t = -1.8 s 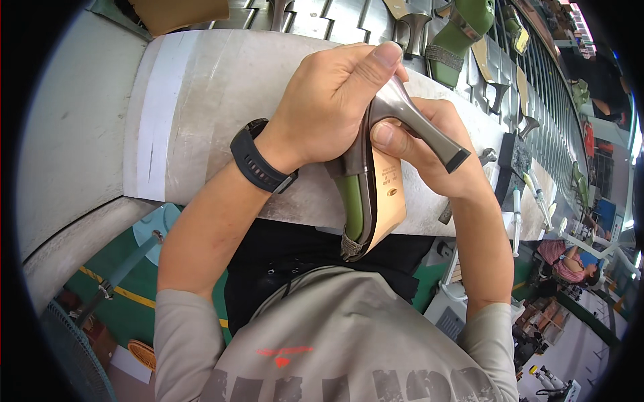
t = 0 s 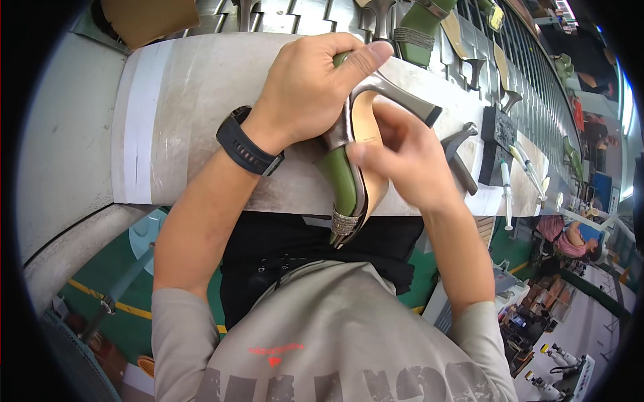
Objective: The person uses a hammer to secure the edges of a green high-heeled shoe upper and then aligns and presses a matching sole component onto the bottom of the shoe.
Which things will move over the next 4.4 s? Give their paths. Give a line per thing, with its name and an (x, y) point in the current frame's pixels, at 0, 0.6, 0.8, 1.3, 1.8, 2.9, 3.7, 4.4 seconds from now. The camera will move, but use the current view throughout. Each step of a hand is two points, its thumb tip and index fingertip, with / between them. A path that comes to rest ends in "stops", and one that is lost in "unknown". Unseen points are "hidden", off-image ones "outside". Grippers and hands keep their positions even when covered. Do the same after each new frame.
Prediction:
green high-heeled shoe with metallic heel: (352, 151) (342, 160) (345, 159) (347, 152) (351, 152) (362, 150) (380, 149) (388, 147)
cobbler's hammer: (458, 151) (458, 151) (458, 151) (458, 151) (458, 151) (458, 151) (455, 184) (481, 152)
left hand: (380, 47)/(364, 65) (320, 197)/(336, 149) (321, 196)/(333, 148) (323, 193)/(342, 143) (340, 196)/(343, 145) (367, 165)/(372, 96) (382, 167)/(410, 86) (378, 172)/(413, 90)
right hand: (348, 149)/(346, 110) (364, 171)/(377, 108) (360, 174)/(380, 115) (374, 159)/(378, 109) (381, 165)/(384, 115) (393, 158)/(399, 102) (433, 166)/(440, 140) (447, 148)/(442, 130)

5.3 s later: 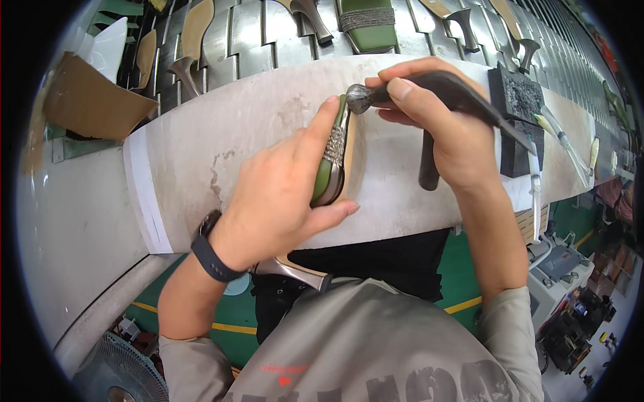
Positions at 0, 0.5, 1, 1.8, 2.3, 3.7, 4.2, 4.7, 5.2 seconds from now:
green high-heeled shoe with metallic heel: (327, 179) (325, 176) (335, 170) (314, 193) (314, 188) (343, 174) (285, 175) (311, 259) (289, 284)
cobbler's hammer: (443, 92) (413, 169) (389, 238) (354, 279) (316, 293) (446, 208) (455, 119) outside outside
left hand: (338, 204)/(334, 97) (343, 195)/(333, 84) (350, 197)/(339, 88) (325, 189)/(320, 150) (326, 190)/(316, 149) (360, 194)/(339, 124) (343, 232)/(271, 58) (397, 274)/(413, 197) (383, 316)/(394, 303)
right hand: (395, 85)/(386, 78) (382, 162)/(379, 134) (368, 217)/(372, 185) (353, 248)/(357, 225) (311, 278)/(309, 253) (398, 186)/(398, 161) (415, 95)/(408, 88) (422, 400)/(448, 394) (429, 401)/(439, 348)

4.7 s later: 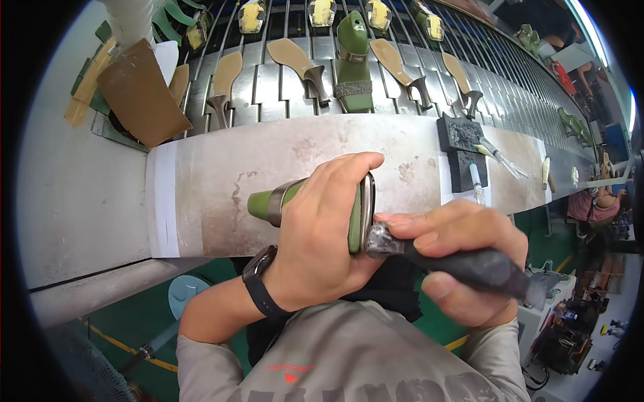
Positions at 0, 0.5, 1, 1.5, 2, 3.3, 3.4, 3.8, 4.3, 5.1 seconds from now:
green high-heeled shoe with metallic heel: (327, 206) (306, 237) (276, 202) (269, 198) (268, 199) (268, 195) (270, 195) (276, 201) (282, 207) (273, 215)
cobbler's hammer: (463, 266) (463, 245) (389, 236) (380, 210) (385, 263) (379, 274) (381, 251) (385, 241) (375, 163) (349, 176)
left hand: (378, 228)/(378, 153) (373, 272)/(378, 230) (332, 246)/(296, 216) (332, 248)/(298, 219) (309, 237)/(303, 220) stops
right hand: (416, 282)/(424, 240) (422, 285)/(414, 245) (358, 242)/(350, 225) (344, 221)/(331, 205) (340, 260)/(333, 245) (337, 271)/(334, 245) (336, 249)/(337, 223) (332, 237)/(330, 215) (320, 176)/(317, 171) (314, 143)/(309, 152)

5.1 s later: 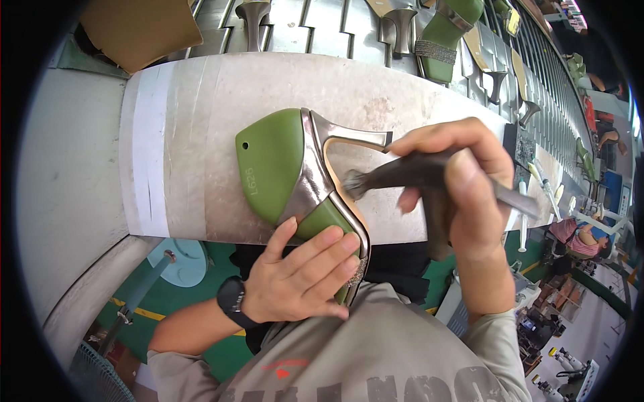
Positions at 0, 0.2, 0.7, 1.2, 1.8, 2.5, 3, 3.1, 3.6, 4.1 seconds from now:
green high-heeled shoe with metallic heel: (317, 201) (319, 197) (316, 185) (323, 198) (320, 239) (322, 9) outside stops
cobbler's hammer: (433, 173) (429, 164) (408, 159) (413, 168) (458, 144) stops
tan sole with heel: (520, 80) (520, 80) (520, 80) (520, 80) (520, 80) (520, 80) (520, 83) (515, 77) (503, 10) (555, 40)
green shoe upper on last with glued bottom: hidden hidden hidden hidden (505, 16) (505, 16) (505, 16) (505, 16) (504, 26) (539, 36)
left hand: (347, 290)/(353, 257) (301, 165)/(294, 111) (296, 157)/(314, 122) (297, 147)/(312, 117) (280, 174)/(288, 129) outside (320, 26)/outside (331, 115)/(327, 47) (343, 173)/(330, 110) (361, 161)/(359, 95)
right hand: (463, 150)/(420, 141) (449, 127)/(424, 131) (416, 94)/(397, 119) (485, 123)/(453, 127) (393, 250)/(419, 192) (444, 299)/(458, 262) (523, 108)/(524, 103) (513, 98)/(512, 95) (504, 15)/(520, 25) (551, 52)/(561, 64)

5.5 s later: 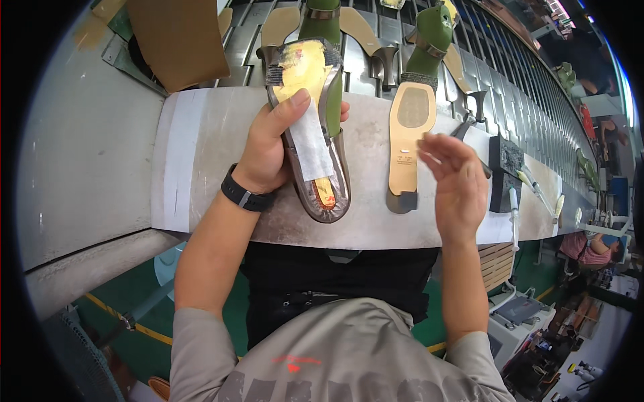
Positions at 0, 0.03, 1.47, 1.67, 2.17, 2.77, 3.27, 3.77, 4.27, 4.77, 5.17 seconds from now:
tan sole with heel: (409, 141) (409, 141) (420, 205) (410, 227) (409, 232) (413, 236) (424, 275) (400, 277) (398, 277) (436, 251) (450, 240)
green shoe upper on last with glued bottom: (310, 126) (309, 127) (329, 138) (338, 152) (342, 164) (340, 138) (414, 231) (392, 257) (388, 257) (410, 242) (414, 249)
left hand: (301, 88)/(336, 86) (301, 88)/(335, 86) (289, 83)/(339, 85) (319, 97)/(357, 106) (336, 108)/(362, 131) (330, 139)/(351, 95) (443, 243)/(453, 132) (445, 357)/(450, 171) (435, 328)/(452, 192) (461, 284)/(483, 166) (481, 177)/(486, 144)
right hand: (454, 157)/(437, 135) (464, 165)/(428, 142) (439, 268)/(432, 258) (447, 295)/(419, 265) (386, 276)/(379, 271) (403, 264)/(392, 253) (415, 304)/(386, 278) (393, 298)/(368, 289) (398, 298)/(374, 297) (442, 278)/(400, 252) (457, 253)/(415, 231)

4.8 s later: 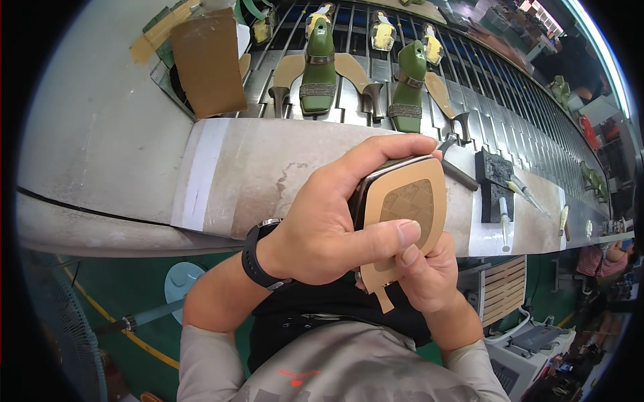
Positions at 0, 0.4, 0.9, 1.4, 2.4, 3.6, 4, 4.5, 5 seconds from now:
tan sole with heel: (401, 226) (413, 216) (425, 195) (425, 190) (338, 281) (377, 185) (371, 173) (367, 168) (386, 170)
green shoe upper on last with glued bottom: (362, 201) (369, 211) (381, 193) (381, 196) (328, 227) (337, 186) (336, 180) (334, 178) (385, 202)
left hand: (408, 230)/(419, 142) (387, 128)/(426, 129) (404, 131)/(427, 104) (412, 161)/(421, 97) (310, 254)/(305, 223) (373, 65)/(389, 74) (374, 60)/(389, 72) (383, 61)/(396, 75) (299, 122)/(339, 136)
right hand: (406, 248)/(371, 233) (418, 224)/(383, 215) (434, 186)/(396, 186) (430, 190)/(396, 191) (336, 285)/(352, 283) (392, 183)/(370, 198) (386, 170)/(361, 182) (377, 170)/(373, 188) (463, 192)/(448, 174)

